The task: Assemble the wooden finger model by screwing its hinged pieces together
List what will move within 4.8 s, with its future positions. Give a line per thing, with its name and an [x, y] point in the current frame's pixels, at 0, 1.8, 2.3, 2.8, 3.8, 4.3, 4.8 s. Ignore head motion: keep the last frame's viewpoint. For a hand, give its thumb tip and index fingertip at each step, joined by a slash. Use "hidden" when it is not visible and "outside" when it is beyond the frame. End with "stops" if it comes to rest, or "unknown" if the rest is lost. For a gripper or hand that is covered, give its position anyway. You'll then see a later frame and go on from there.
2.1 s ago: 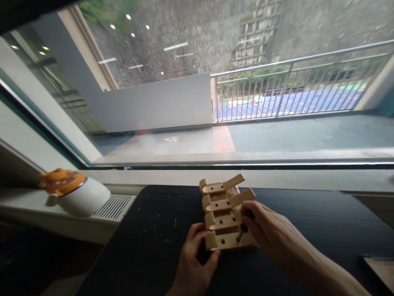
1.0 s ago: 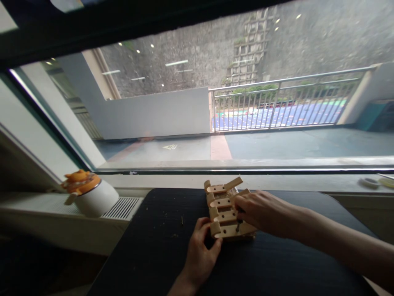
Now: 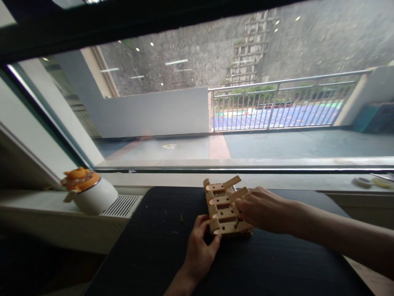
right hand: [244, 212]/[246, 217] [248, 215]/[246, 223] [242, 219]/[240, 223] [247, 214]/[247, 220] [248, 214]/[249, 221] [244, 219]/[238, 223] [248, 214]/[246, 220]

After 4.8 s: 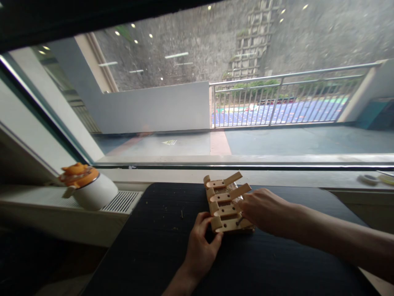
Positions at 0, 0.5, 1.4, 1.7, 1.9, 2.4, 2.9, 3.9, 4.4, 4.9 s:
right hand: [250, 212]/[248, 217] [244, 217]/[241, 223] [249, 216]/[241, 216] [241, 218]/[243, 220] [248, 216]/[248, 221] [248, 216]/[240, 217] [245, 214]/[247, 219] [250, 216]/[251, 224] [246, 214]/[244, 218] [250, 216]/[252, 222]

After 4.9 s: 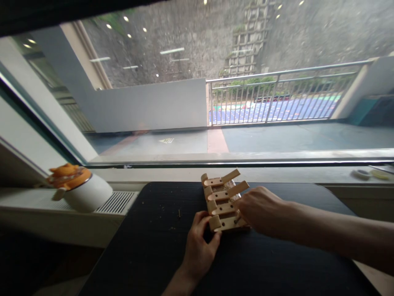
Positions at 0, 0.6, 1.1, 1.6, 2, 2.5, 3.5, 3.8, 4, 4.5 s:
right hand: [249, 214]/[251, 220] [240, 217]/[241, 218] [247, 211]/[251, 216] [246, 217]/[247, 218] [247, 213]/[248, 213] [244, 217]/[245, 219] [242, 216]/[239, 220] [240, 204]/[246, 209] [243, 205]/[248, 210] [248, 218]/[247, 222]

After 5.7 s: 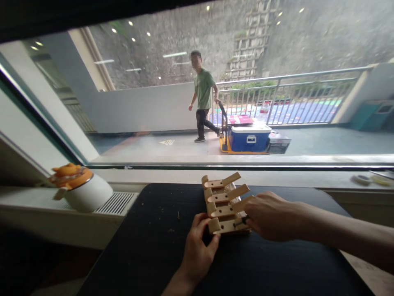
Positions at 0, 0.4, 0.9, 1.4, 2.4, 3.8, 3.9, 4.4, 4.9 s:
black-handled screwdriver: [243, 221] [241, 220] [239, 219] [236, 223] [236, 223] [247, 222] [258, 212] [260, 210] [267, 216]
right hand: [250, 221]/[249, 224] [241, 225]/[242, 228] [241, 207]/[248, 215] [241, 219]/[241, 222] [241, 217]/[240, 223] [252, 211]/[254, 220] [260, 210]/[261, 221] [256, 215]/[253, 212] [258, 217]/[254, 213]

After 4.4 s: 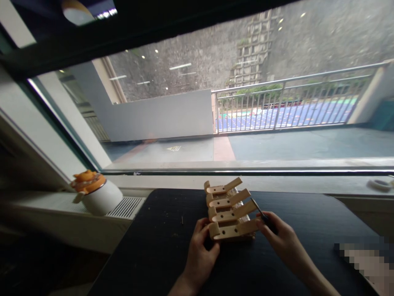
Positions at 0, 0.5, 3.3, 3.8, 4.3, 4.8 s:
wooden finger model: [228, 211] [231, 211] [235, 215] stops
black-handled screwdriver: [262, 215] [270, 222] hidden hidden hidden [272, 231]
small brass screw: [182, 220] [182, 220] [218, 255] [229, 257] hidden hidden
left hand: [217, 239]/[221, 225] [219, 240]/[220, 227] [218, 261]/[222, 256] [229, 260]/[234, 256] [233, 226]/[236, 229] [232, 229]/[232, 234]

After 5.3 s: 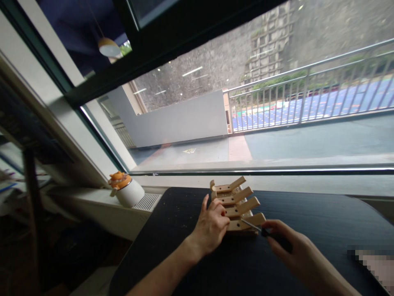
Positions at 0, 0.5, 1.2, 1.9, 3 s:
wooden finger model: [235, 208] [233, 208] [227, 207] [228, 205] [223, 206]
black-handled screwdriver: [265, 233] [254, 234] [240, 226] [229, 220] [233, 218]
left hand: [229, 223]/[231, 225] [226, 228]/[230, 220] [218, 228]/[211, 210] [219, 229]/[218, 222] [218, 230]/[220, 222]
right hand: [268, 235]/[261, 227] [255, 238]/[248, 230] unknown

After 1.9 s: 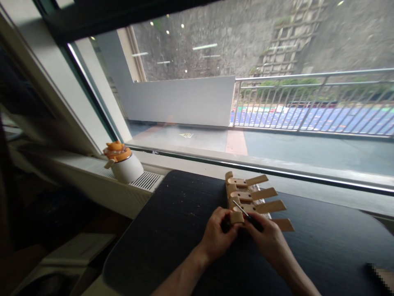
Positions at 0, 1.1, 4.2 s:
left hand: [237, 225]/[236, 217] [236, 226]/[238, 218] [251, 225]/[243, 210]
right hand: [245, 219]/[242, 214] [256, 220]/[251, 217] unknown

